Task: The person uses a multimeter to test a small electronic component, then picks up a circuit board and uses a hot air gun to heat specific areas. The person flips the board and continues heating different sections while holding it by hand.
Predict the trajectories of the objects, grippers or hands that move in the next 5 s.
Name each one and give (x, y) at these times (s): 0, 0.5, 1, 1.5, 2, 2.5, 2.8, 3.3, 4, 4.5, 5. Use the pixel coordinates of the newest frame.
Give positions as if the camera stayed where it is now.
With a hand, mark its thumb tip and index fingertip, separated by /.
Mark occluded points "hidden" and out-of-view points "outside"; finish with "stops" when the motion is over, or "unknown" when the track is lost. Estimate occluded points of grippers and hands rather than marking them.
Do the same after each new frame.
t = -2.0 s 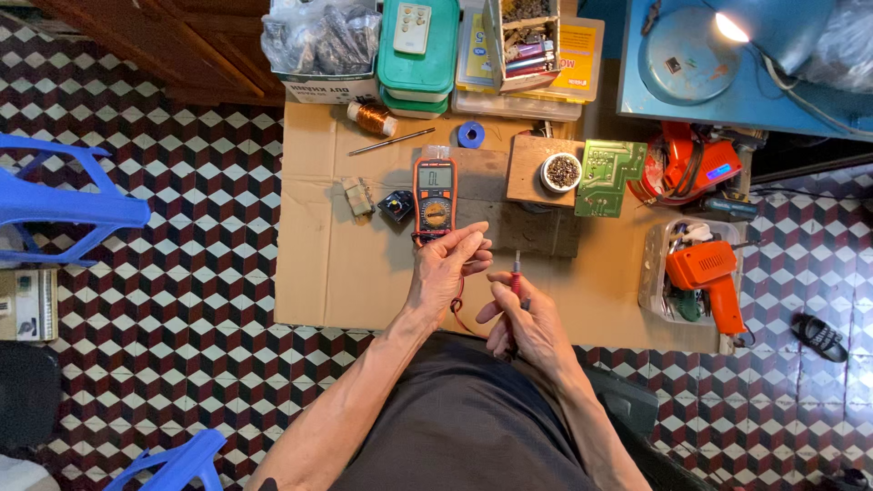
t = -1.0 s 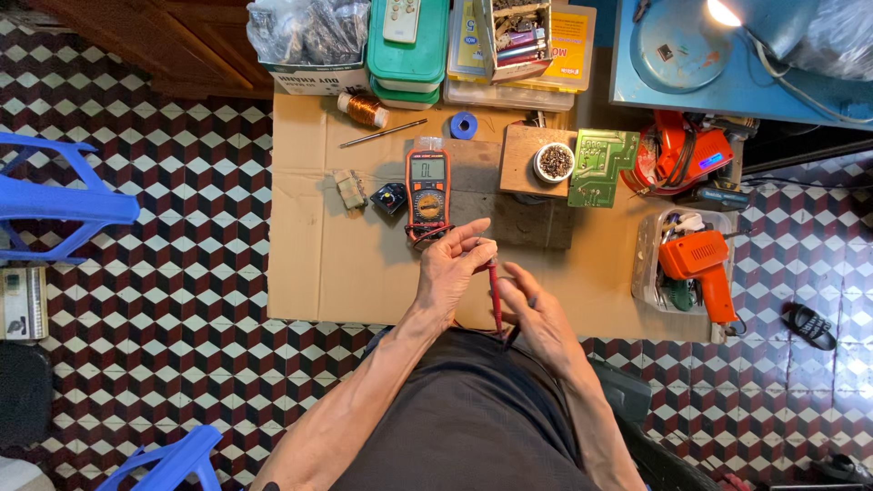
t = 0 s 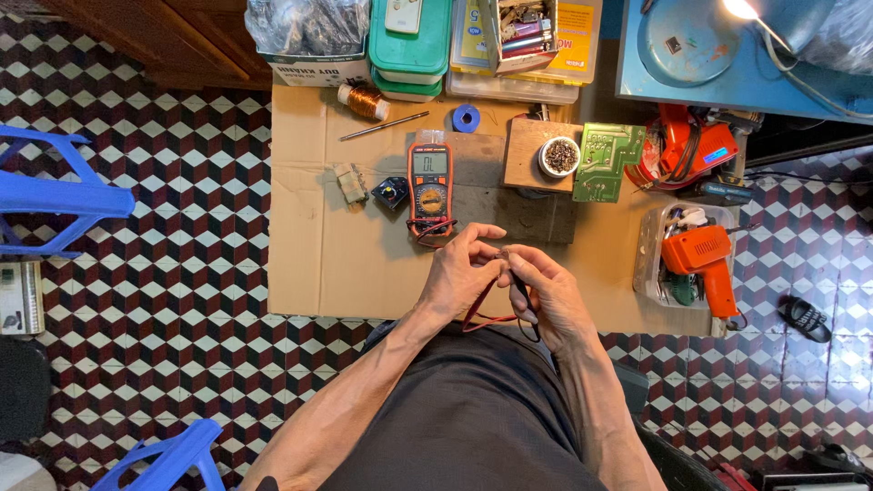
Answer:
red multimeter probe: (482, 296) (483, 294) (483, 295) (484, 296) (484, 297) (486, 294) (500, 278) (508, 276) (498, 280) (496, 283) (480, 288)
left hand: (502, 263)/(500, 235) (504, 263)/(503, 236) (503, 263)/(503, 239) (504, 264)/(504, 240) (504, 264)/(504, 244) (500, 255)/(497, 234) (495, 231)/(493, 221) (475, 230)/(481, 223) (476, 232)/(482, 218) (482, 234)/(483, 213) (490, 243)/(481, 211)
right hand: (517, 257)/(503, 251) (519, 260)/(503, 251) (518, 261)/(502, 252) (519, 261)/(503, 252) (517, 262)/(501, 253) (528, 253)/(510, 249) (487, 276)/(480, 273) (497, 274)/(489, 280) (487, 280)/(481, 287) (486, 275)/(477, 285) (501, 272)/(491, 271)

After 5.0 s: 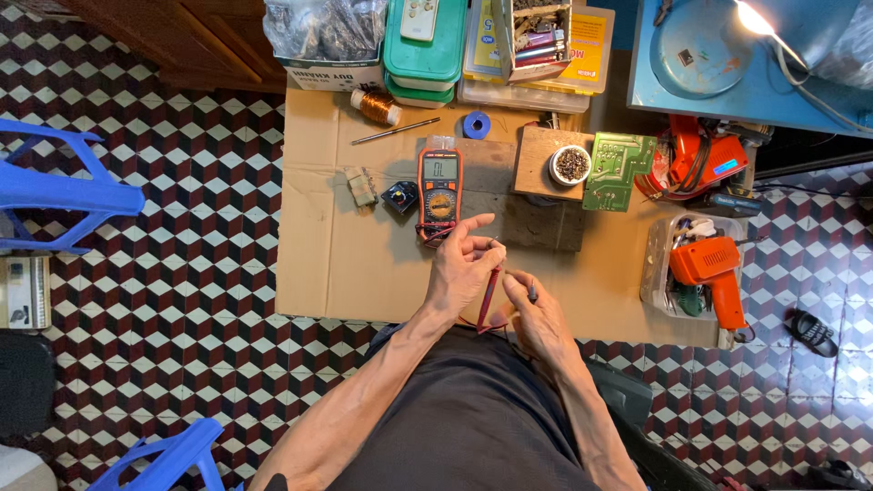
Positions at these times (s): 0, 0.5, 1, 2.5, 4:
left hand: (500, 249)/(491, 217) (502, 259)/(489, 227) (500, 262)/(492, 229) (506, 263)/(499, 232) (507, 264)/(505, 232)
right hand: (510, 278)/(499, 277) (534, 261)/(520, 250) (511, 268)/(500, 261) (524, 260)/(505, 290) (525, 261)/(509, 278)

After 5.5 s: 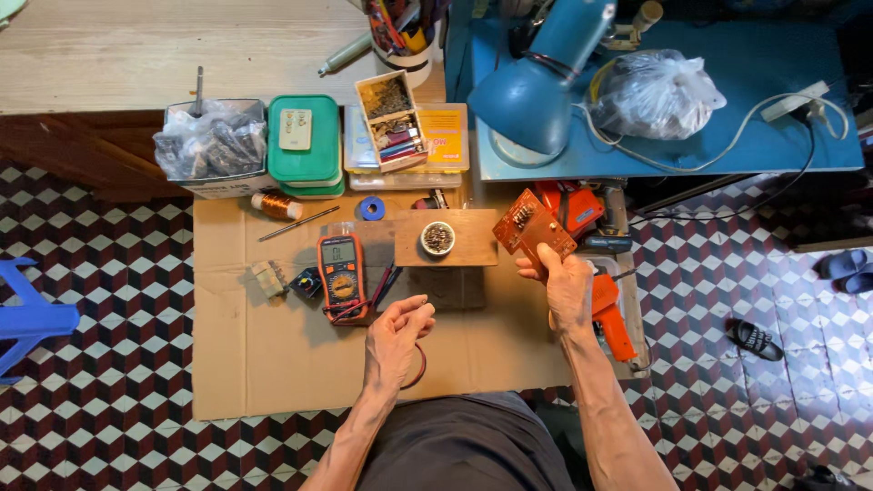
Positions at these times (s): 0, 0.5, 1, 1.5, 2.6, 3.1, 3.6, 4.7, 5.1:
green and brown circuit board: (533, 232) (556, 219) (540, 204) (526, 208) (534, 208) (525, 210) (519, 212) stops
tiny electronic component: hidden hidden hidden (476, 267) hidden (458, 233) (464, 237) stops
left hand: (426, 311)/(424, 300) (478, 306)/(472, 289) (475, 295)/(469, 280) (477, 276)/(464, 255) (505, 222)/(509, 201) (452, 235)/(449, 219) (457, 244)/(454, 233) (460, 244)/(458, 231) (463, 248)/(461, 237)
right hand: (543, 246)/(530, 246) (570, 231)/(558, 236) (553, 222)/(540, 232) (544, 228)/(527, 235) (542, 231)/(529, 241) (544, 230)/(527, 233) (544, 230)/(527, 227) (543, 234)/(525, 234) (542, 235)/(524, 235)

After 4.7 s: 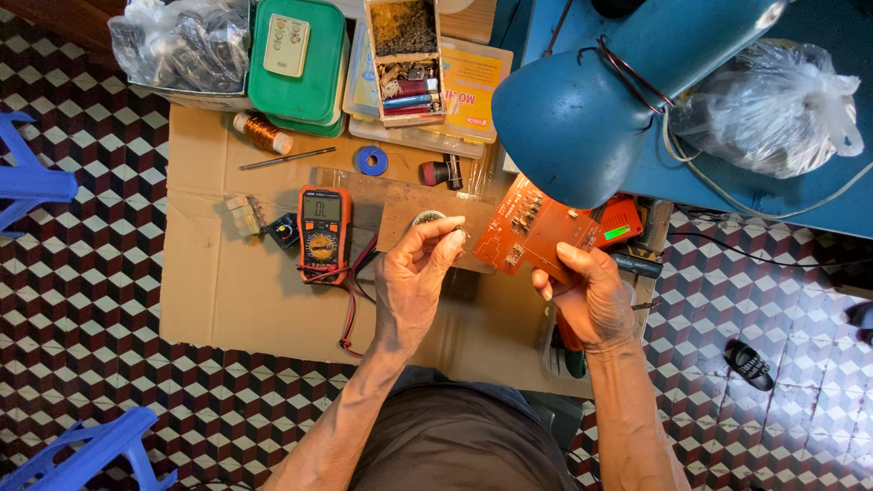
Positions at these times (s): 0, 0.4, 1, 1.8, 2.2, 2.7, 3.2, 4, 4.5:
green and brown circuit board: (536, 230) (533, 230) (530, 231) (529, 231) (524, 238) (522, 238) (521, 242) stops
right hand: (569, 247)/(548, 237) (567, 248)/(546, 239) (563, 248)/(543, 237) (562, 251)/(542, 240) (555, 257)/(535, 255) (553, 258)/(534, 257) (551, 258)/(530, 257) stops

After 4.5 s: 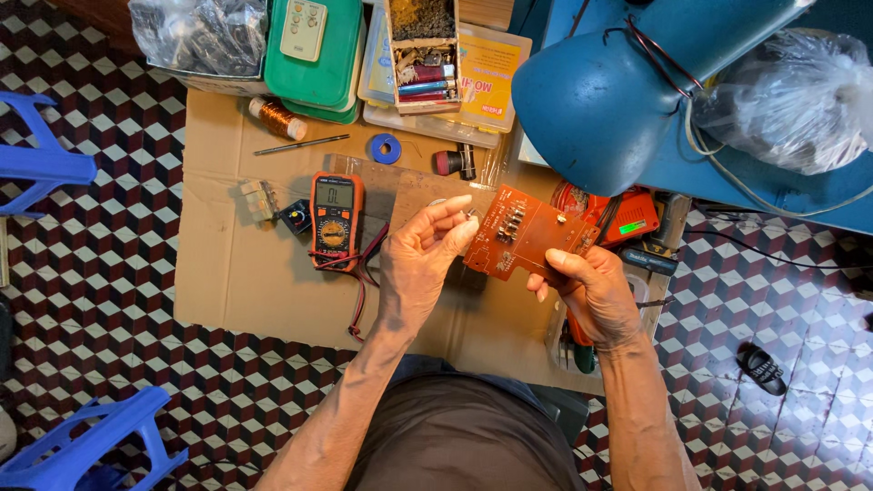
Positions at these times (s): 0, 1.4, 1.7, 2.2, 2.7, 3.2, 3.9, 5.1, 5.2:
green and brown circuit board: (529, 237) (535, 240) (534, 240) (545, 229) (550, 223) (539, 224) stops
tiny electronic component: (471, 214) (472, 206) (477, 205) (479, 207) (526, 251) (541, 262) (535, 260) (538, 269) (538, 269)
left hand: (469, 228)/(465, 201) (460, 209)/(461, 201) (465, 207)/(465, 201) (470, 213)/(461, 197) (515, 250)/(509, 207) (537, 267)/(520, 212) (536, 268)/(521, 211) (540, 277)/(527, 213) (541, 277)/(528, 213)
right hand: (558, 253)/(536, 251) (565, 251)/(546, 250) (564, 252)/(547, 250) (574, 246)/(555, 241) (576, 245)/(559, 236) (561, 255)/(552, 247) (552, 260)/(534, 262) stops

